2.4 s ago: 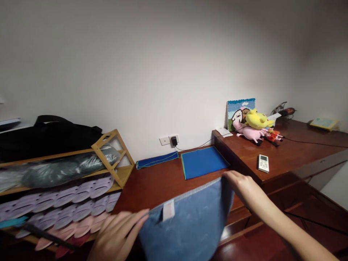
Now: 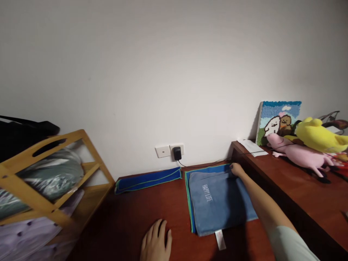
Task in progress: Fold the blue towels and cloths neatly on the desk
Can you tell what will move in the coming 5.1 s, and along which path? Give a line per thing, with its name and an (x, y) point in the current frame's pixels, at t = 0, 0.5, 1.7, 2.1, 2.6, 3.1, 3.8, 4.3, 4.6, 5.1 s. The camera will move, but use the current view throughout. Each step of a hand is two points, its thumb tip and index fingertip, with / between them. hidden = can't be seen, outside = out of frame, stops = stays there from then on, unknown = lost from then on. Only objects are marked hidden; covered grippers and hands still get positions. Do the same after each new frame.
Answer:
grey-blue cloth with white tag: (220, 199) (216, 198) (225, 186) stops
bright blue towel with green trim: (148, 181) (148, 181) (148, 181) (145, 185) (130, 239) outside hidden hidden hidden outside
left hand: (168, 232)/(166, 221) (167, 232)/(166, 222) (165, 239)/(167, 227) (166, 241)/(167, 227) (144, 256)/(152, 249) outside unknown
right hand: (229, 166)/(230, 165) (206, 171)/(205, 169) (197, 181)/(198, 173) (172, 186)/(169, 176) outside/(154, 249) outside unknown

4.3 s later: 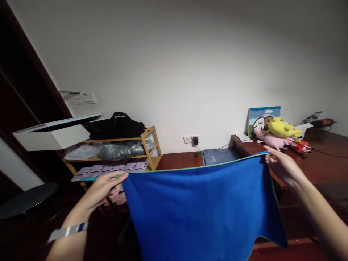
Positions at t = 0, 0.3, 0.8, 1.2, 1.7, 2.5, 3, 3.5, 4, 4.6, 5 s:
bright blue towel with green trim: (201, 212) (193, 181) (192, 172) (191, 190) (192, 192) stops
left hand: (129, 176)/(128, 175) (141, 149)/(140, 151) (141, 188)/(143, 188) (144, 213)/(146, 214) (141, 218)/(144, 215) (158, 209)/(162, 203) (210, 173)/(209, 167) (202, 171)/(201, 167) (165, 176)/(163, 172) (174, 175)/(174, 172) (177, 191)/(176, 184)
right hand: (265, 150)/(266, 148) (241, 137)/(243, 137) (243, 169)/(240, 170) (238, 200)/(238, 203) (241, 204)/(240, 207) (220, 169)/(222, 164) stops

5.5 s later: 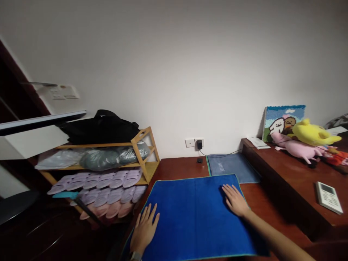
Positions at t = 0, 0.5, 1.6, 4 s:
left hand: (157, 217)/(155, 206) (158, 213)/(158, 202) (162, 228)/(158, 214) unknown
right hand: (227, 197)/(223, 186) (234, 201)/(236, 191) (236, 203)/(238, 193) (234, 181)/(232, 174)

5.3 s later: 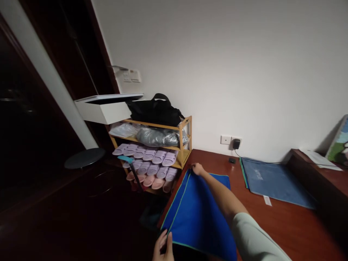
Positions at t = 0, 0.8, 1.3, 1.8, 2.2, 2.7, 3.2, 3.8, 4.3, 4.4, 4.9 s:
bright blue towel with green trim: (198, 212) (197, 209) (195, 211) (217, 239) outside outside (224, 219) (225, 217) stops
right hand: (188, 167)/(190, 165) (188, 170)/(186, 172) (199, 165)/(199, 167) (275, 181)/(268, 181) outside/(339, 220) outside/(332, 199) (244, 199)/(239, 197) (244, 204)/(238, 195) (241, 200)/(241, 190) (240, 197)/(240, 187) (238, 194)/(241, 186)

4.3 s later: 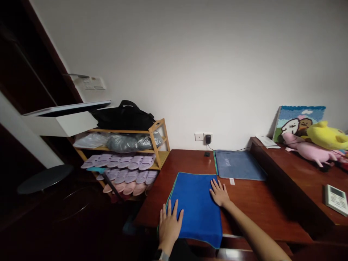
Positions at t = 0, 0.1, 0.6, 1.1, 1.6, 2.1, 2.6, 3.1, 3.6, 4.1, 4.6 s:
bright blue towel with green trim: (196, 205) (196, 206) (196, 203) (189, 195) stops
left hand: (181, 211)/(176, 200) (181, 213)/(176, 202) (195, 196)/(193, 187) (193, 183)/(192, 176) (183, 178)/(181, 172) (183, 173)/(182, 167) (190, 178)/(187, 172) (177, 182)/(172, 175) (203, 185)/(201, 177) (175, 193)/(171, 184) (201, 195)/(199, 183)
right hand: (210, 188)/(211, 180) (209, 185)/(211, 178) (208, 183)/(212, 176) (208, 182)/(212, 175) (205, 178)/(209, 172) (202, 174)/(206, 168) (203, 174)/(206, 168) (203, 180)/(207, 173) (204, 187)/(207, 179) (204, 189)/(209, 181) (205, 202)/(206, 191)

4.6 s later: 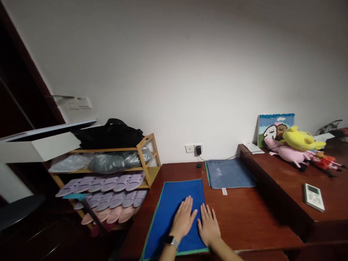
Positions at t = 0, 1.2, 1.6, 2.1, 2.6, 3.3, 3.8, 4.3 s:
left hand: (194, 211)/(191, 198) (161, 234)/(157, 219) (191, 217)/(186, 205) (165, 220)/(159, 209) (167, 214)/(162, 204) (165, 210)/(160, 201) (165, 207)/(162, 198) (175, 186)/(172, 180)
right hand: (199, 219)/(199, 206) (199, 232)/(202, 217) (198, 233)/(202, 218) (196, 222)/(200, 209) (196, 204)/(200, 195) (195, 202)/(199, 192) (196, 189)/(200, 182) (196, 188)/(199, 181)

